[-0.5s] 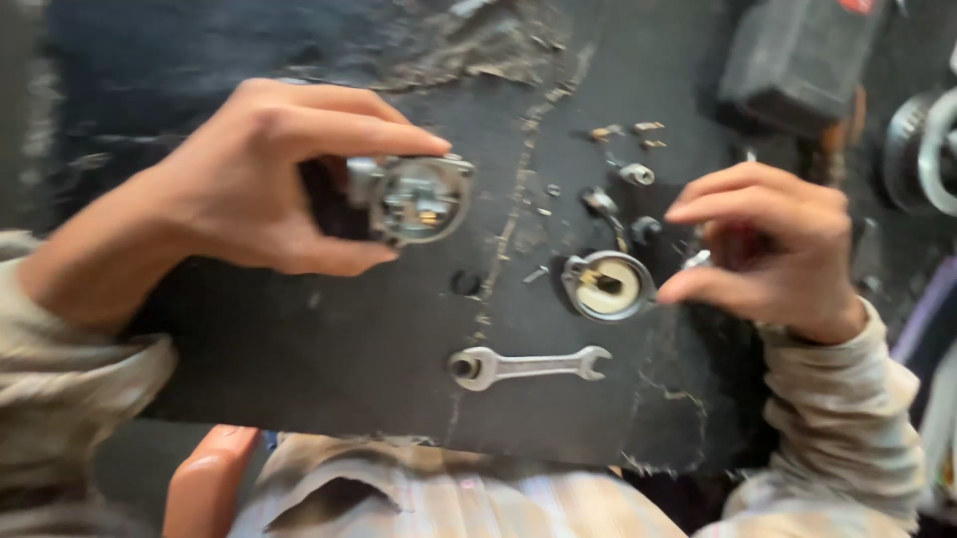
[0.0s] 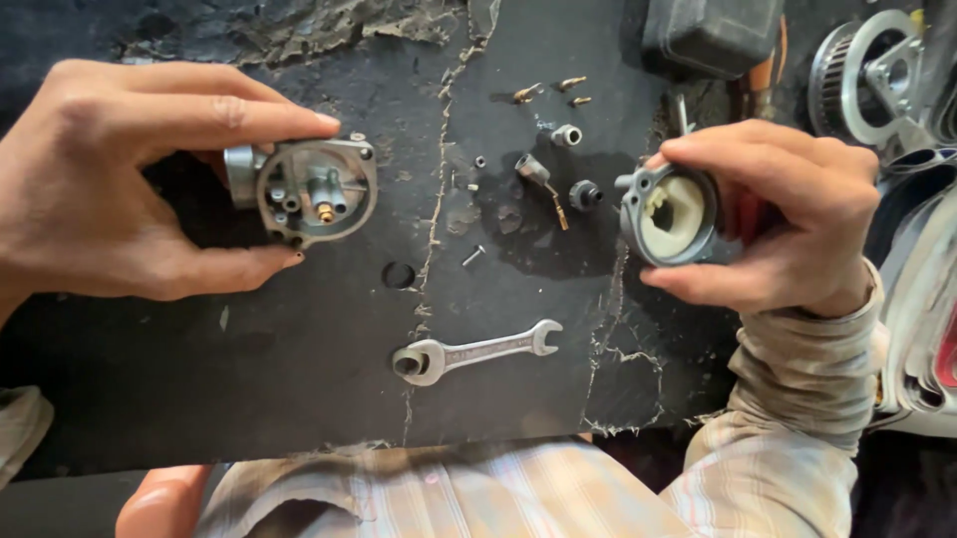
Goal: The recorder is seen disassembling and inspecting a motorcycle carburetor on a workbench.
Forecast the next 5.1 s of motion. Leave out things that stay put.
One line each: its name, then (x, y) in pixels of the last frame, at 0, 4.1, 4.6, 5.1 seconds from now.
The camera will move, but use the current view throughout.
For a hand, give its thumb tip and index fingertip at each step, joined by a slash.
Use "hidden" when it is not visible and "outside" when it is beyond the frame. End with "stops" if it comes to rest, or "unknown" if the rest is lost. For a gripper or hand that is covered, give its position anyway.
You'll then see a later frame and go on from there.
metal carburetor body: (309, 190) hidden (220, 63) (327, 135)
metal float bowl: (671, 215) (635, 216) (621, 252) hidden
cream plastic float: (673, 214) (542, 267) stops
right hand: (648, 257)/(681, 144) (611, 254)/(633, 161) (609, 292)/(622, 197) (568, 212)/(584, 200)

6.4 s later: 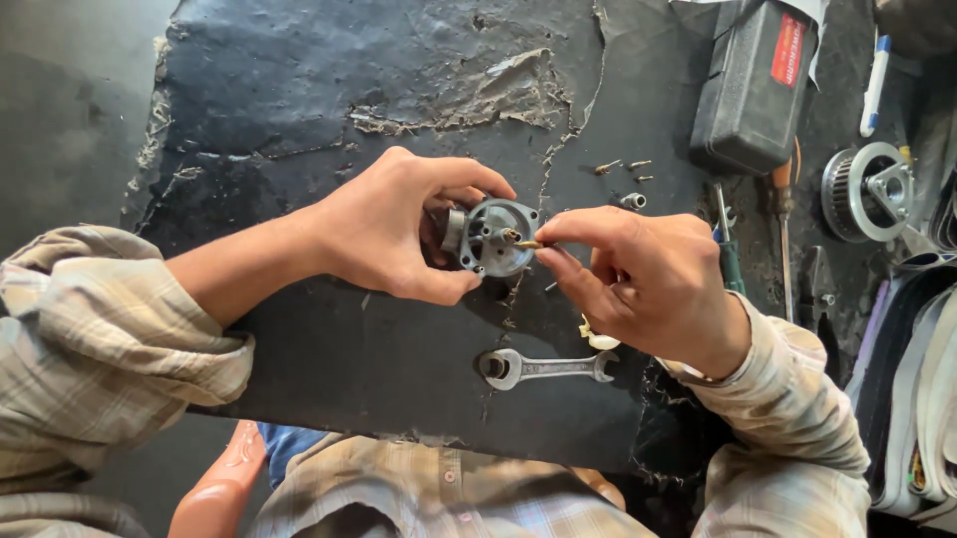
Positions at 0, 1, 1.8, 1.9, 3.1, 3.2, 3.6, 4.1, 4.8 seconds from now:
metal carburetor body: (493, 238) (492, 234) (485, 243) (489, 241) (476, 261) stops
long brass jet: (526, 244) (517, 223) (508, 225) (510, 223) (501, 246) (502, 245) (496, 239) stops
small red-handled screwdriver: hidden hidden (666, 212) (671, 201) (638, 206) (626, 225) (642, 215) (637, 216) (633, 220)
left hand: (462, 281)/(507, 199) (464, 271)/(500, 200) (455, 266)/(496, 215) (458, 264)/(499, 213) (445, 274)/(485, 235) (446, 273)/(487, 234) (440, 267)/(482, 229) stops
right hand: (543, 261)/(557, 233) (724, 227)/(709, 196) (695, 200)/(700, 181) (702, 201)/(710, 183) (661, 207)/(658, 173) (649, 214)/(643, 178) (668, 217)/(668, 173) (665, 214)/(658, 186) (660, 218)/(651, 199)

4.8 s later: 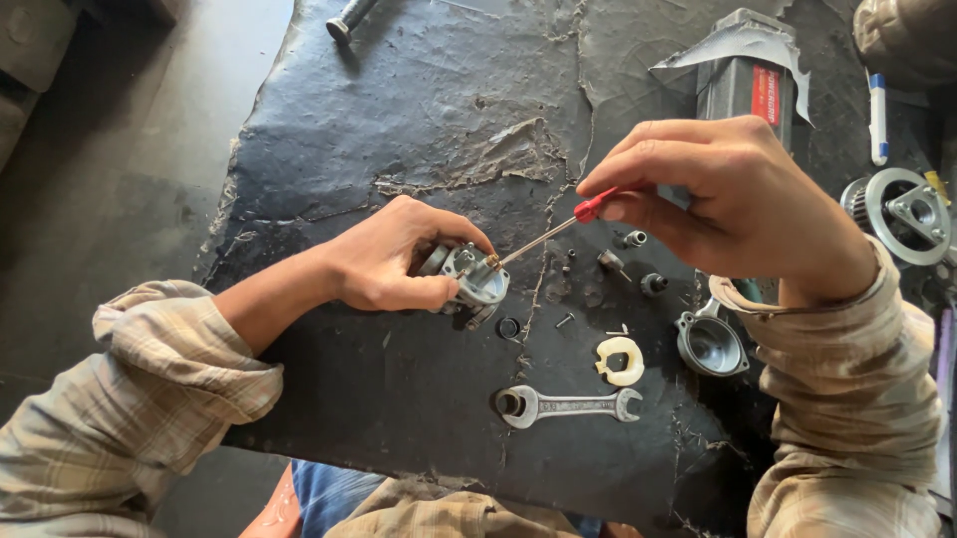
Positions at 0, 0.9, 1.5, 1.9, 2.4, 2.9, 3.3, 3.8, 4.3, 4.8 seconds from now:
right hand: (605, 210)/(589, 194) (586, 213)/(564, 170) (597, 214)/(567, 174) (591, 214)/(560, 172) (588, 205)/(565, 163) (585, 200)/(565, 165) (585, 209)/(561, 172) (584, 213)/(561, 171) (578, 208)/(560, 171) (585, 210)/(561, 161)

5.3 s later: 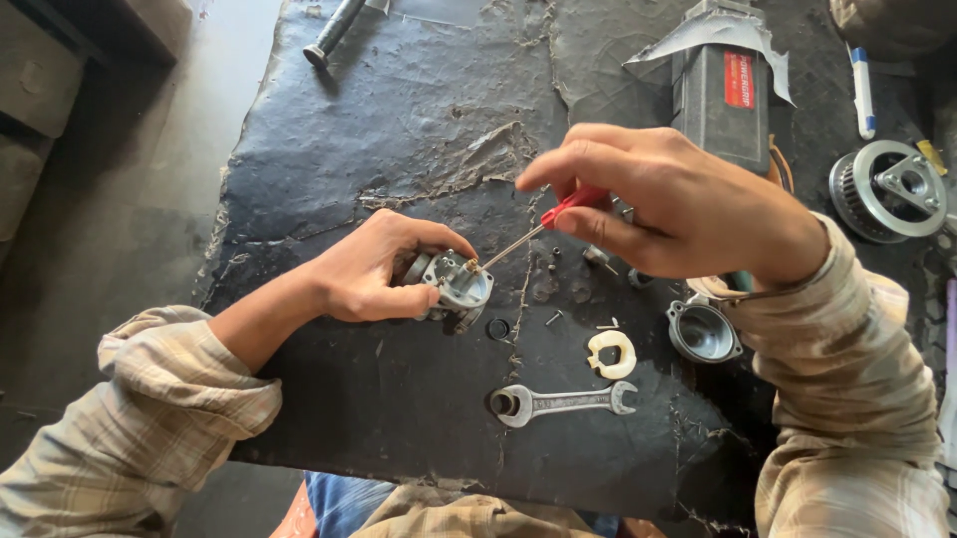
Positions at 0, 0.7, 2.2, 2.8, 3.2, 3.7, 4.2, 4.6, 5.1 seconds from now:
cream plastic float: (610, 354) (610, 354) hidden (656, 353) (658, 348) (597, 387) (557, 396) (547, 392) (524, 363)
small red-handled screwdriver: (547, 223) (553, 234) (538, 329) (560, 362) stops
left hand: (426, 294)/(467, 265) (427, 307)/(467, 269) (452, 309)/(464, 232) (458, 325)/(479, 221) (462, 330)/(478, 197) (559, 430)/(557, 357) (557, 444)/(559, 366) (553, 425)/(565, 382) (507, 389)/(527, 277)
right hand: (554, 223)/(528, 182) (563, 254)/(562, 231) (564, 357)/(552, 331) (679, 393)/(661, 329) (669, 386)/(646, 326) (604, 433)/(590, 356) (577, 452)/(565, 374) (574, 439)/(560, 382) (656, 350)/(647, 324)

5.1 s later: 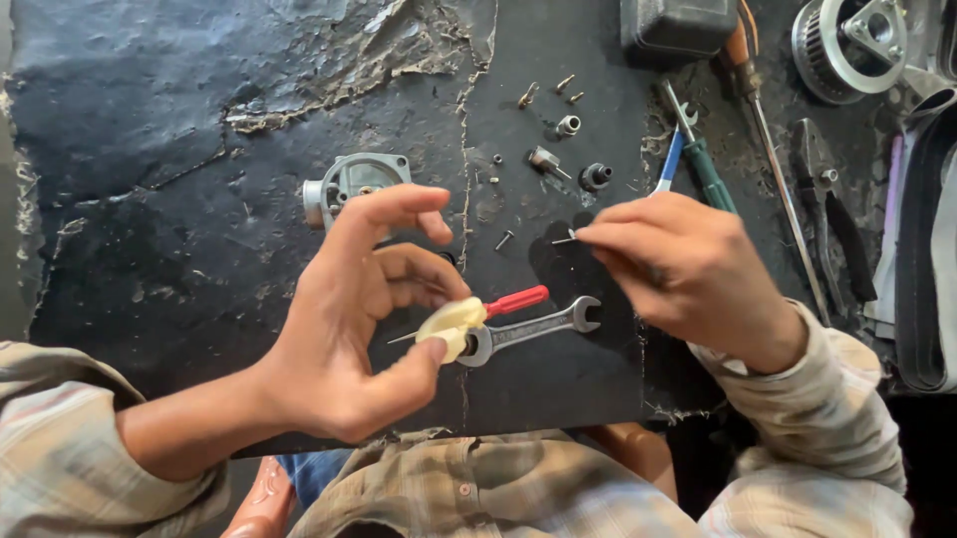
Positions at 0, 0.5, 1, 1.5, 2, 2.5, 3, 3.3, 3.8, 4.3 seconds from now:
cream plastic float: (452, 327) (464, 349) (491, 338) (501, 336) (506, 338) (501, 352) (488, 357) (485, 346) (486, 335) (521, 339)
small float needle valve: (573, 233) (549, 280) (522, 335) (511, 329) (510, 333) (496, 328) hidden hidden hidden hidden
left hand: (437, 349)/(440, 201) (440, 336)/(483, 248) (477, 328)/(492, 250) (489, 355)/(503, 245) (492, 363)/(502, 240) (494, 339)/(511, 279) (485, 311)/(504, 302) (477, 303)/(496, 293) (466, 292)/(479, 269) (463, 343)/(492, 272)
right hand: (606, 253)/(595, 227) (579, 266)/(580, 252) (532, 333)/(531, 317) (517, 328)/(532, 285) (516, 331)/(533, 303) (501, 330)/(514, 285) (501, 340)/(495, 286) (496, 383)/(505, 311) (485, 376)/(482, 326) (528, 386)/(527, 305)

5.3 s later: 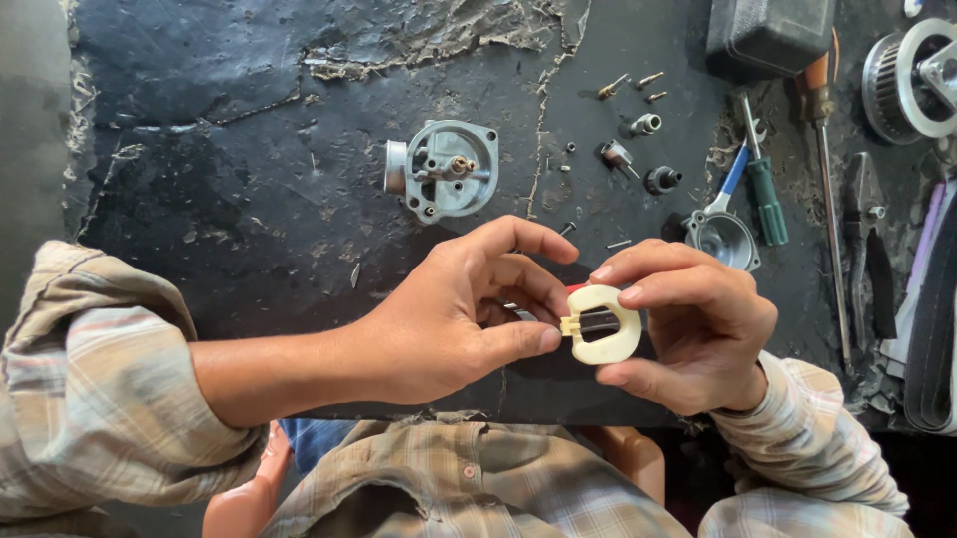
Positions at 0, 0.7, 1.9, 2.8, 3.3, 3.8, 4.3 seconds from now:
cream plastic float: (601, 324) (638, 257) (490, 165) (483, 168) (479, 170) (471, 172) (469, 179)
left hand: (555, 342)/(573, 262) (446, 238)/(433, 60) (455, 254)/(431, 158) (456, 256)/(431, 160) (458, 255)/(433, 160) (427, 250)/(403, 109) (586, 343)/(583, 344)
right hand: (606, 379)/(629, 293) (631, 308)/(666, 210) (497, 209)/(514, 111) (489, 211)/(502, 121) (486, 208)/(497, 121) (478, 204)/(489, 114) (467, 218)/(484, 132)

